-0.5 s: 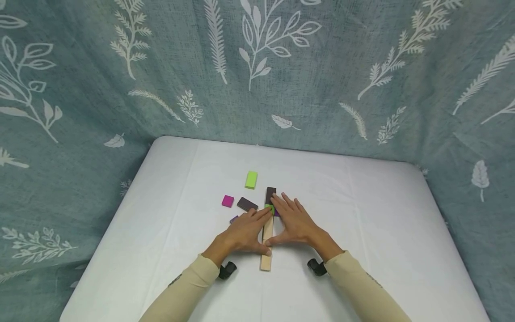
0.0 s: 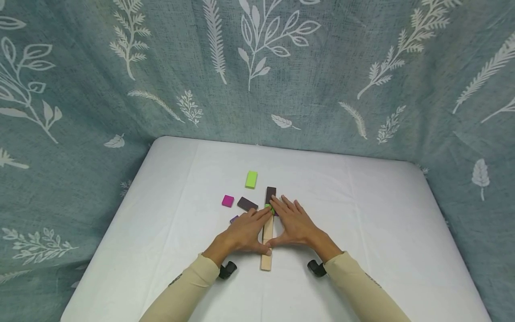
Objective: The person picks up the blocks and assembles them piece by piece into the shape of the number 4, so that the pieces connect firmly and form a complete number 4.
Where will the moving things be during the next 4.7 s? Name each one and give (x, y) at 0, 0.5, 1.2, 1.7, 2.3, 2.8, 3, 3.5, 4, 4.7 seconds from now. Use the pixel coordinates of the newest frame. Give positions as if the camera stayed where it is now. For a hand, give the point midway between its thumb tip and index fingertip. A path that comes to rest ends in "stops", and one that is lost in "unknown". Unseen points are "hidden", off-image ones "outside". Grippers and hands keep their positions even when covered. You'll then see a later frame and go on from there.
left hand: (278, 228) (278, 228) (278, 229) (276, 226) (254, 220) (255, 208) (255, 205) (258, 205) stops

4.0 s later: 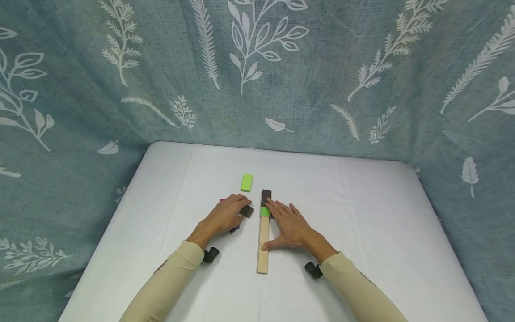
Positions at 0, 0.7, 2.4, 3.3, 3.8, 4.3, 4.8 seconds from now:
left hand: (254, 208) (255, 208) (262, 209) (262, 208) (257, 208) (247, 217) (244, 225)

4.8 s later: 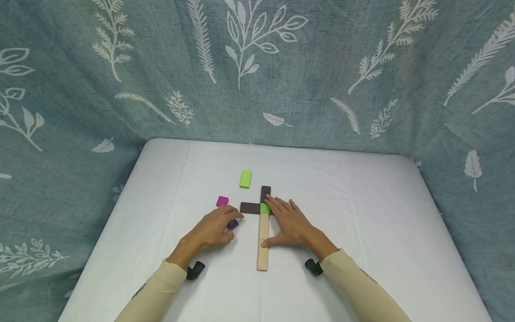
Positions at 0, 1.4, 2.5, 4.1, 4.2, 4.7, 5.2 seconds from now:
small purple square block: (233, 224) (233, 212) (235, 205) stops
left hand: (243, 222) (241, 210) (243, 204) (244, 205) (244, 204) (244, 191) (244, 183)

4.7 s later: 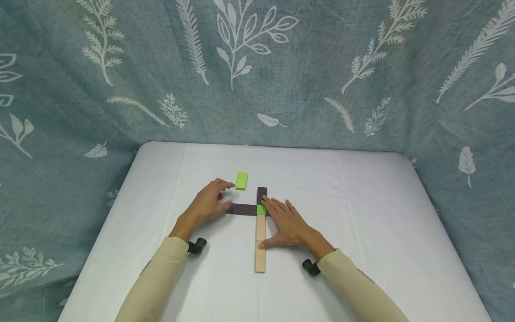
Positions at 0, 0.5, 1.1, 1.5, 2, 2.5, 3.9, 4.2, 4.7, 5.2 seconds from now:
left hand: (240, 193) (240, 184) (242, 176) (244, 172) (249, 174) (249, 178) (249, 179) (248, 179) (245, 181) (243, 186)

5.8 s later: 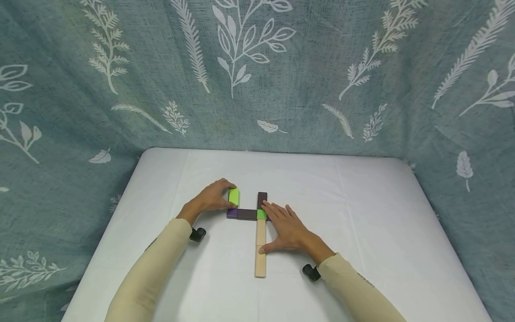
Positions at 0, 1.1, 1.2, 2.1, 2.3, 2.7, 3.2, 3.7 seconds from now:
left hand: (243, 196) (242, 200) (242, 201) (241, 203) (241, 203) (241, 200) (233, 193) (228, 196)

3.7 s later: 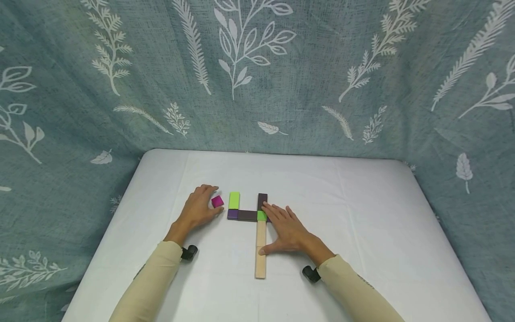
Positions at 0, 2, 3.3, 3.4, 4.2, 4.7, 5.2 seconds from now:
small magenta square block: (217, 201) (219, 188) (233, 184) stops
left hand: (228, 197) (228, 188) (243, 183) stops

